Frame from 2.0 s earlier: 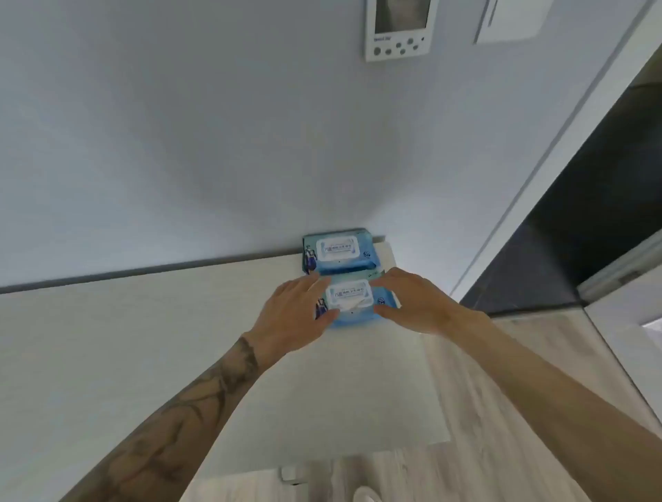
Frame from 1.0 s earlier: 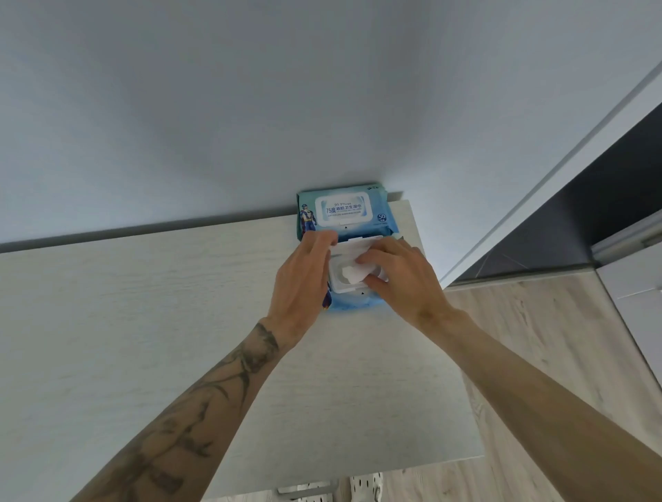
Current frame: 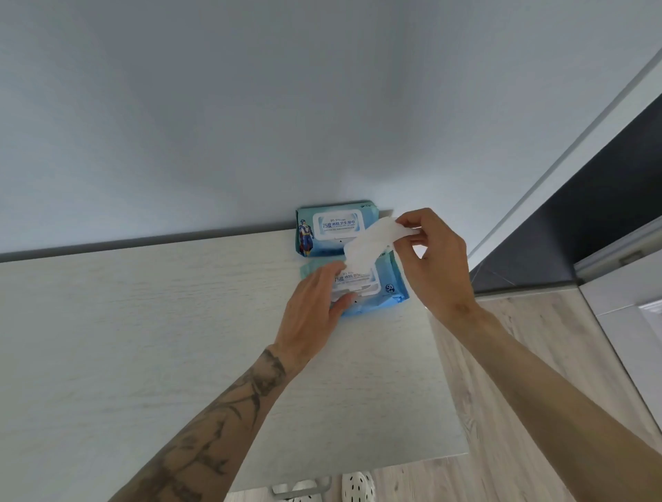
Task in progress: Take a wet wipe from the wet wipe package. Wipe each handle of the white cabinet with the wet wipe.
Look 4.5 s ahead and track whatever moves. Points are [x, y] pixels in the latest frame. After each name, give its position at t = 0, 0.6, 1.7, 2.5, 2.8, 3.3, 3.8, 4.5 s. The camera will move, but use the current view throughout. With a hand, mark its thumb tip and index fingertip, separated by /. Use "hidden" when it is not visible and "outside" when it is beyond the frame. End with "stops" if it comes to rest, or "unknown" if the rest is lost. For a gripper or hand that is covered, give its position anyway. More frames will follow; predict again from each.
white wet wipe: [370, 244] [370, 264] outside outside [315, 490] [314, 489] [321, 485] [319, 487]
left hand: [349, 293]/[340, 270] [353, 297]/[344, 278] outside [239, 480]/[232, 460] [229, 477]/[215, 461] [231, 473]/[213, 458] [232, 469]/[216, 455] [233, 467]/[217, 455]
right hand: [397, 233]/[399, 225] [400, 254]/[399, 244] outside outside [329, 489]/[319, 492] [315, 490]/[314, 486] [323, 486]/[323, 484] [319, 484]/[317, 486]

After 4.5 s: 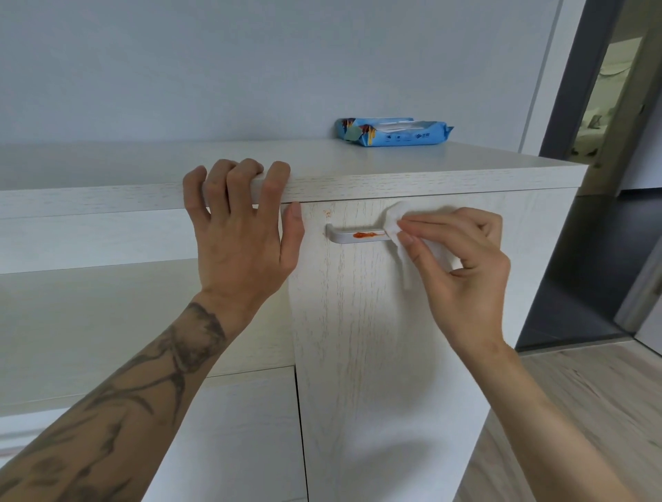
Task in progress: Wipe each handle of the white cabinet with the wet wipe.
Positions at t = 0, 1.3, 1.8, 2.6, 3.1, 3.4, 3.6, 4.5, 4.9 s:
white wet wipe: [403, 242] [385, 253] [351, 254] [333, 263] [337, 251] [342, 254] [336, 249] [327, 260] [359, 269]
right hand: [403, 241]/[402, 229] [384, 231]/[387, 227] [353, 238]/[352, 224] [331, 229]/[337, 233] [325, 226]/[330, 229] [330, 230]/[334, 233] [325, 226]/[329, 230] [333, 226]/[332, 227] [374, 232]/[371, 232]

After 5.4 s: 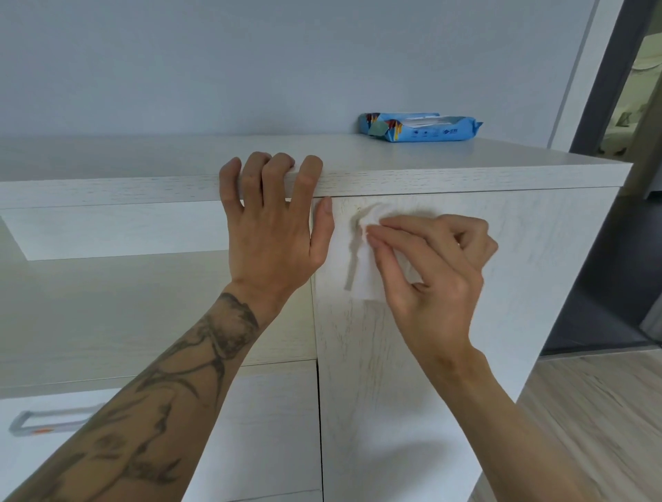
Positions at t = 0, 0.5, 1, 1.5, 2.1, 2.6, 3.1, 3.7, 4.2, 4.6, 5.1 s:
white wet wipe: [368, 253] [439, 247] [435, 250] [371, 243] [430, 251] [377, 308] [187, 406] [54, 447] [74, 439] [74, 438] [49, 445]
left hand: [313, 192]/[297, 162] [316, 192]/[300, 163] [311, 191]/[296, 162] [313, 192]/[297, 164] [312, 191]/[295, 164] [288, 240]/[280, 186] [58, 374]/[58, 327] outside outside outside outside/[1, 372]
right hand: [380, 232]/[376, 229] [458, 233]/[460, 226] [456, 240]/[454, 232] [382, 226]/[375, 222] [456, 230]/[449, 226] [397, 283]/[396, 284] [202, 376]/[199, 375] [72, 432]/[60, 432] [84, 429]/[81, 417] [81, 426]/[82, 419] [63, 420]/[49, 423]

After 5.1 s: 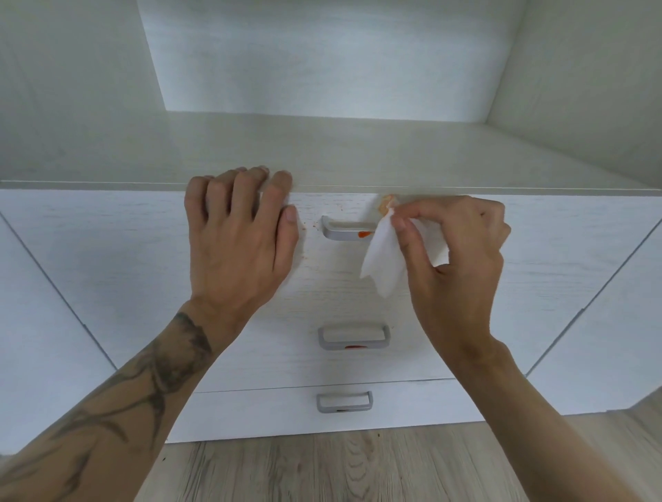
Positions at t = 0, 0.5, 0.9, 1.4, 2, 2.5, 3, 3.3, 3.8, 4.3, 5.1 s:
white wet wipe: [386, 248] [378, 249] [371, 249] [331, 247] [337, 240] [336, 239] [385, 235] [336, 217] [345, 221] [406, 227] [418, 240]
right hand: [403, 218]/[397, 216] [387, 231]/[388, 228] [381, 230]/[385, 227] [336, 225]/[341, 224] [332, 214]/[333, 228] [329, 212]/[331, 229] [398, 225]/[396, 223] [332, 233]/[329, 231] [360, 238]/[359, 234] [417, 235]/[415, 232] [428, 246]/[424, 228]

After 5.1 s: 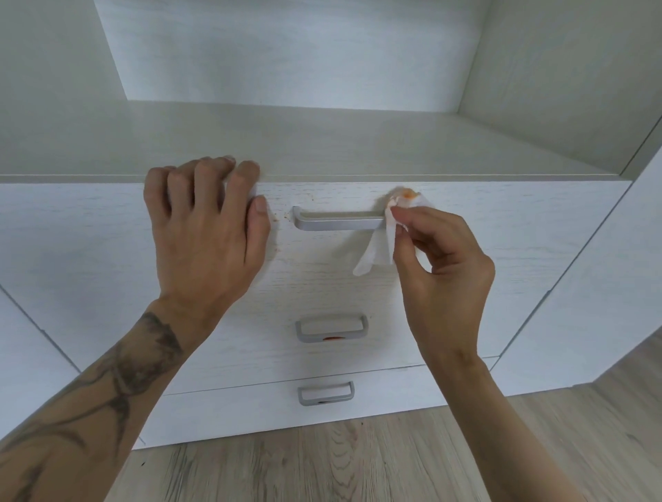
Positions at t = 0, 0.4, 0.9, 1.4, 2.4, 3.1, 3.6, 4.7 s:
white wet wipe: [390, 228] [386, 224] [330, 218] [298, 221] [340, 330] [334, 330] [312, 335] [318, 333]
left hand: [244, 193]/[233, 167] [245, 193]/[234, 167] [245, 193]/[234, 167] [245, 191]/[233, 166] [263, 311]/[247, 278] [266, 311]/[251, 283] stops
right hand: [401, 234]/[396, 216] [387, 237]/[390, 222] [339, 225]/[339, 216] [313, 211]/[315, 223] [339, 336]/[343, 329] [340, 331]/[344, 333] [318, 338]/[319, 332] [323, 336]/[326, 330]

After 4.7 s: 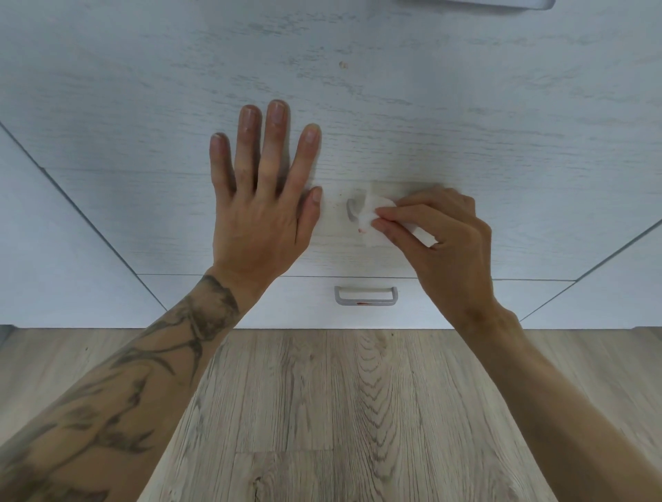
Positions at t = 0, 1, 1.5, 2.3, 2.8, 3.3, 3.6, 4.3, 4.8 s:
white wet wipe: [374, 215] [348, 208] [360, 214] [356, 214] [353, 212] [372, 212] [429, 203] [438, 209] [367, 208]
right hand: [381, 220]/[385, 214] [358, 214]/[360, 213] [357, 206]/[357, 214] [351, 200]/[352, 210] [358, 218]/[363, 213] [382, 220]/[383, 212] [443, 212]/[442, 204] [436, 232]/[441, 221] [363, 222]/[368, 214]

